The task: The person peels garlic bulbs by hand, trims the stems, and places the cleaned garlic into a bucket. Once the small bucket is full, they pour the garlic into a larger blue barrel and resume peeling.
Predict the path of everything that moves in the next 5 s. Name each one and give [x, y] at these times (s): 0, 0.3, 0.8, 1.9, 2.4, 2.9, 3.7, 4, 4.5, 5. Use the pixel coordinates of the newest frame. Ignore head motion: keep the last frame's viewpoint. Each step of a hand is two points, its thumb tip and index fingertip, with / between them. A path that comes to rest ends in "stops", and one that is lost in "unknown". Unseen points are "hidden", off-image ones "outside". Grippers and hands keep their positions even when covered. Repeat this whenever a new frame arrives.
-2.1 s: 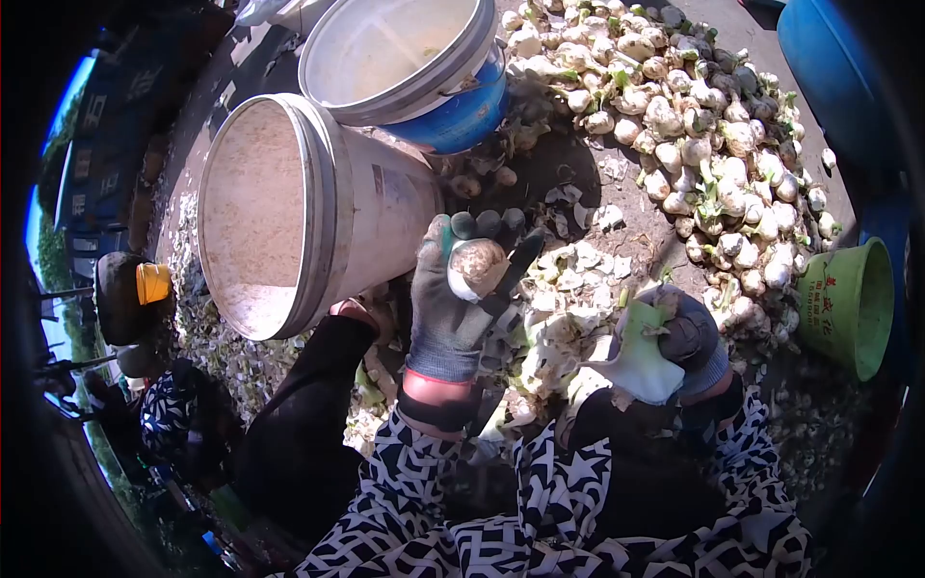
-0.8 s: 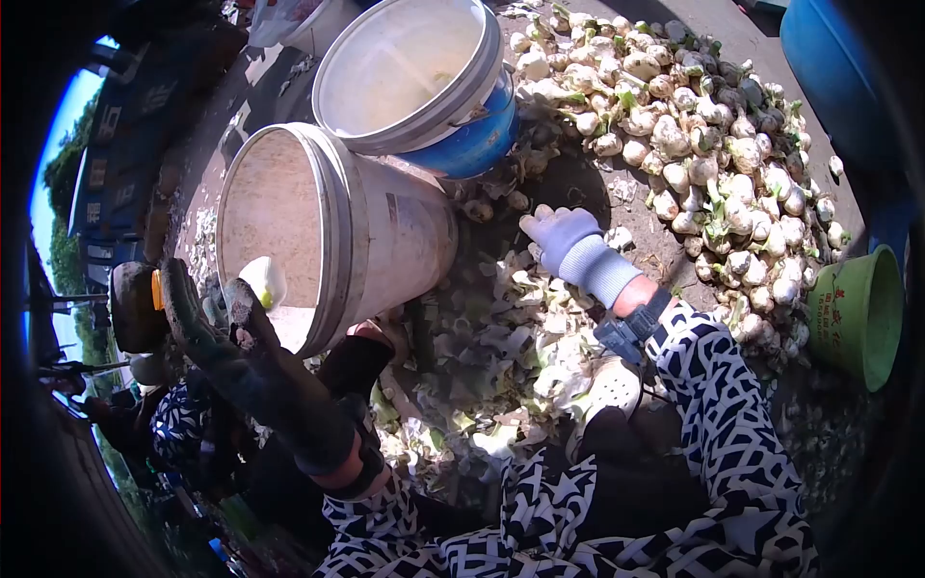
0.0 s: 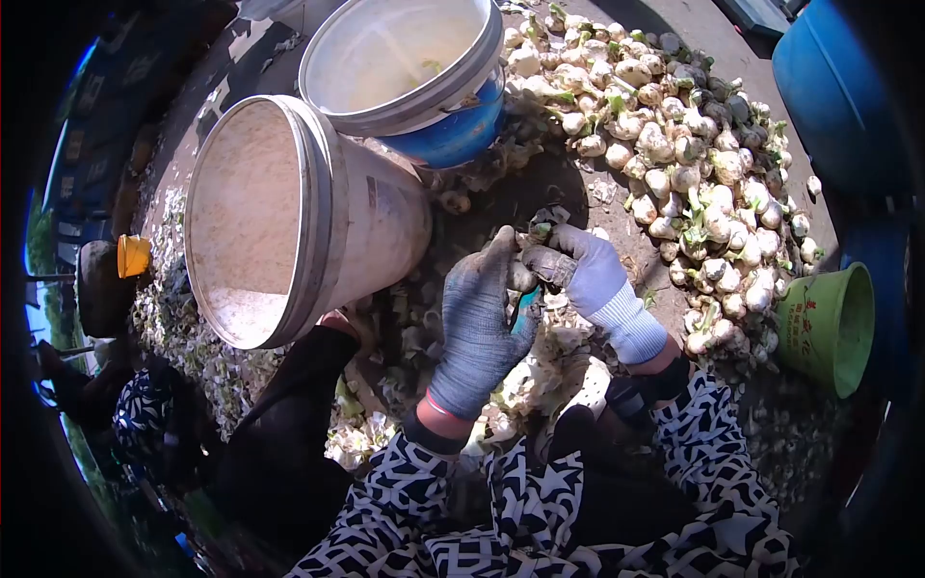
small garlic bulb with green stem: [522, 270] [516, 278] [524, 299] [546, 315] [538, 322] [524, 336] [526, 346] [534, 345] [537, 330] [537, 336]
left hand: [528, 300]/[509, 233] [521, 289]/[528, 245] [540, 288]/[530, 266] [572, 292]/[584, 283] [543, 299]/[563, 270] [546, 314]/[564, 280] [557, 329]/[569, 287] [540, 338]/[547, 303] [538, 331]/[547, 286] [545, 311]/[565, 293]
right hand: [529, 258]/[530, 255] [546, 266]/[541, 268] [558, 280]/[535, 281] [558, 323]/[550, 342] [566, 348]/[565, 355] [563, 342]/[549, 350] [554, 356]/[537, 359] [556, 348]/[551, 369] [559, 345]/[555, 360] [556, 348]/[559, 345]

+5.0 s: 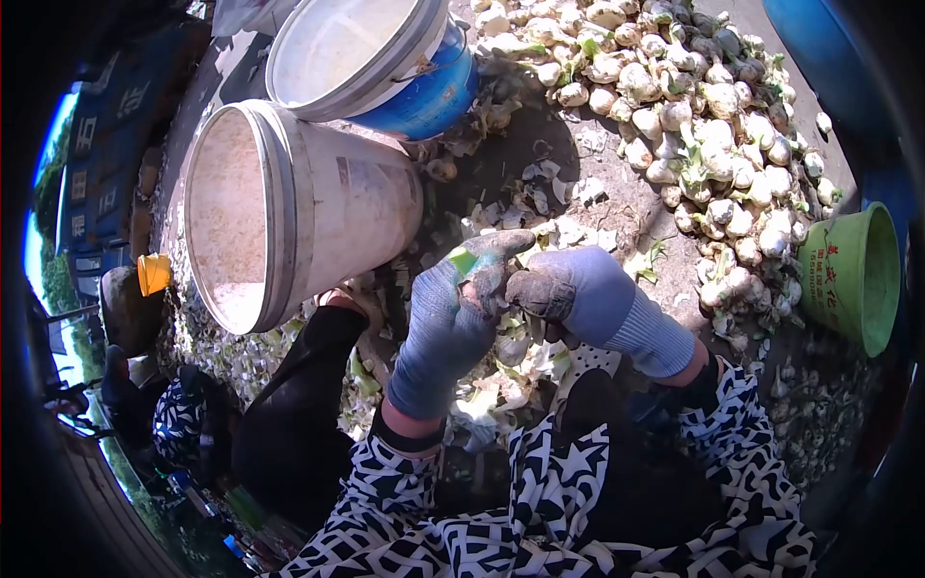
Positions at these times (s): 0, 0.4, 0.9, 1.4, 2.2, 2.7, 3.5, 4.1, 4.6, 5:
small garlic bulb with green stem: [491, 289] [481, 284] [487, 284] [358, 0] hidden hidden hidden hidden hidden hidden
garlic bulb: hidden hidden hidden hidden [531, 208] [522, 238] [453, 244] [432, 233] [379, 40] hidden
left hand: [492, 261]/[519, 241] [463, 264]/[506, 230] [501, 271]/[519, 232] [331, 103]/[396, 88] [539, 245]/[505, 180] [526, 231]/[510, 207] [479, 226]/[474, 194] [417, 205]/[462, 178] [378, 163]/[405, 151] [432, 225]/[426, 216]
right hand: [513, 300]/[524, 299] [543, 289]/[540, 292] [522, 295]/[533, 304] [537, 158]/[546, 141] [551, 191]/[542, 182] [544, 252]/[520, 247] [558, 372]/[549, 366] [500, 379]/[502, 371] [497, 153]/[501, 136] [507, 267]/[502, 261]

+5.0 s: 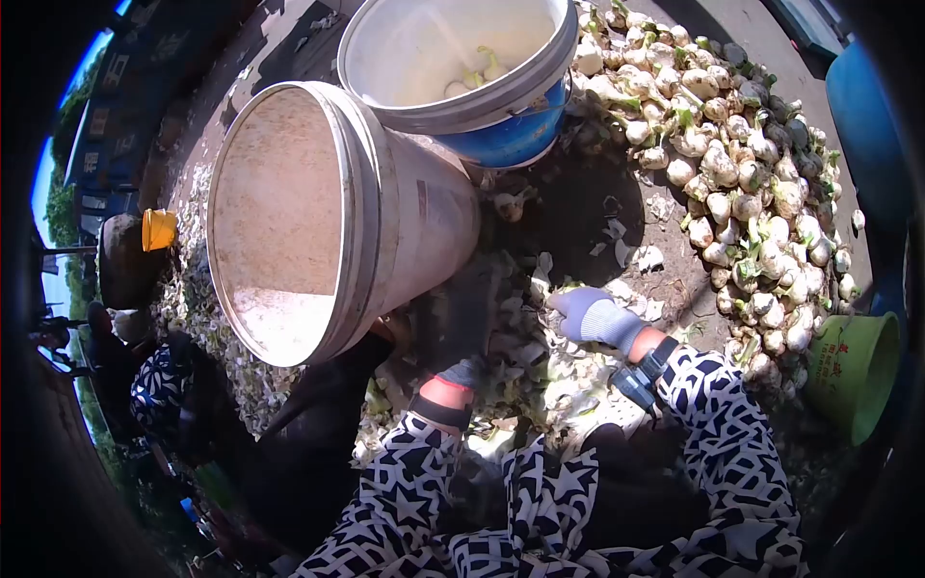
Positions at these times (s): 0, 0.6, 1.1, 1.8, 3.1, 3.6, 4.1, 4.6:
garlic bulb with green stem: [509, 207] [503, 231] [603, 318] [610, 352] [405, 338] hidden hidden hidden
large garlic bulb with green stem: hidden hidden hidden hidden hidden [760, 258] [679, 349] [644, 347]
left hand: [500, 272]/[490, 256] [502, 273]/[480, 250] [615, 348]/[592, 271] [612, 333]/[613, 302] [464, 302]/[402, 239] [659, 357]/[632, 262] [680, 372]/[684, 301] [638, 374]/[647, 318]
right hand: [561, 324]/[555, 314] [516, 249]/[503, 210] [617, 304]/[613, 284] [622, 341]/[607, 331] [636, 360]/[648, 355] [760, 267]/[770, 243] [692, 340]/[697, 312] [691, 333]/[675, 330]

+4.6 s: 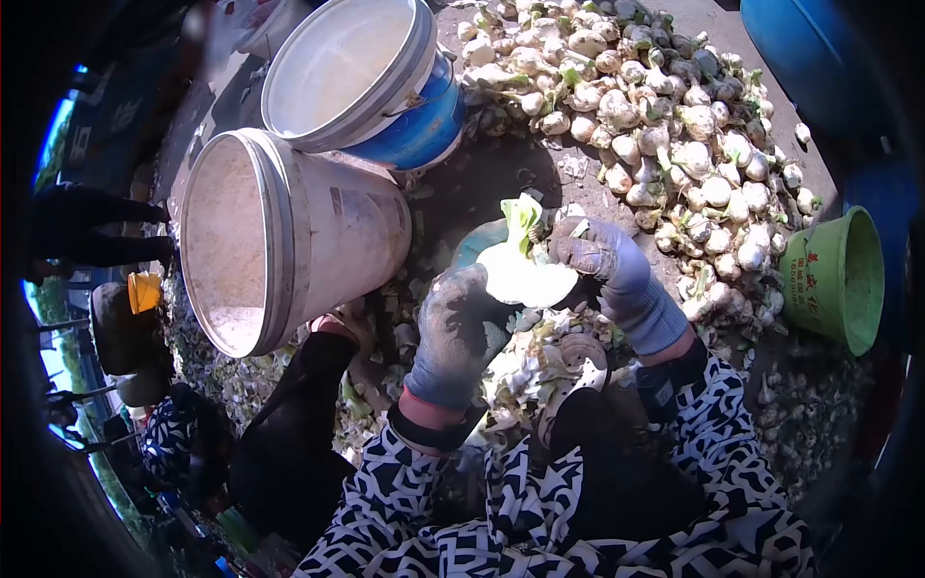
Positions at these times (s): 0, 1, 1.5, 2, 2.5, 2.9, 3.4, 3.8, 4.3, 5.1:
large garlic bulb with green stem: [512, 269] [485, 266] [480, 288] [481, 301] [463, 301] [466, 304] [481, 312] [416, 296] [252, 114] hidden
garlic bulb with thick stem: hidden [597, 246] [597, 246] [597, 246] [597, 246] [597, 246] [597, 246] [597, 246] [597, 246] [523, 267]
left hand: [496, 288]/[508, 243] [466, 228]/[492, 225] [456, 299]/[472, 264] [474, 321]/[503, 258] [468, 280]/[466, 258] [486, 287]/[484, 247] [463, 288]/[490, 251] [379, 260]/[416, 223] [239, 97]/[268, 64] [529, 295]/[494, 227]
right hand: [563, 248]/[551, 252] [542, 276]/[519, 286] [625, 218]/[600, 266] [505, 305]/[526, 291] [486, 327]/[500, 325] [559, 306]/[563, 299] [519, 288]/[536, 283] [513, 342]/[535, 328] [601, 268]/[605, 246] [539, 246]/[514, 237]

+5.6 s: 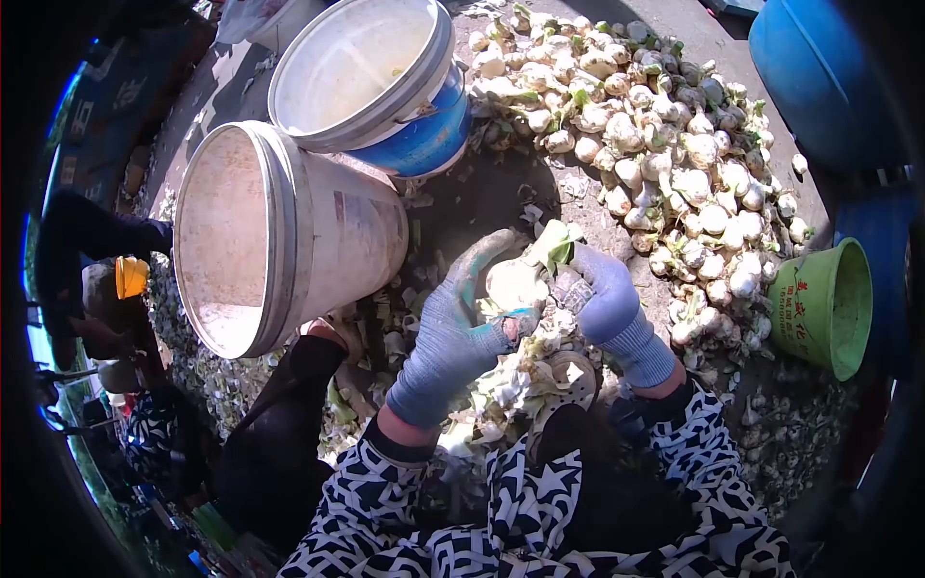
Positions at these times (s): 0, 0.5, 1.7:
garlic bulb with thick stem: [515, 285] [504, 299] [253, 270]
left hand: [541, 318]/[506, 236] [485, 279]/[496, 258] [268, 273]/[244, 233]
right hand: [546, 274]/[539, 259] [546, 278]/[530, 304] [629, 304]/[622, 280]

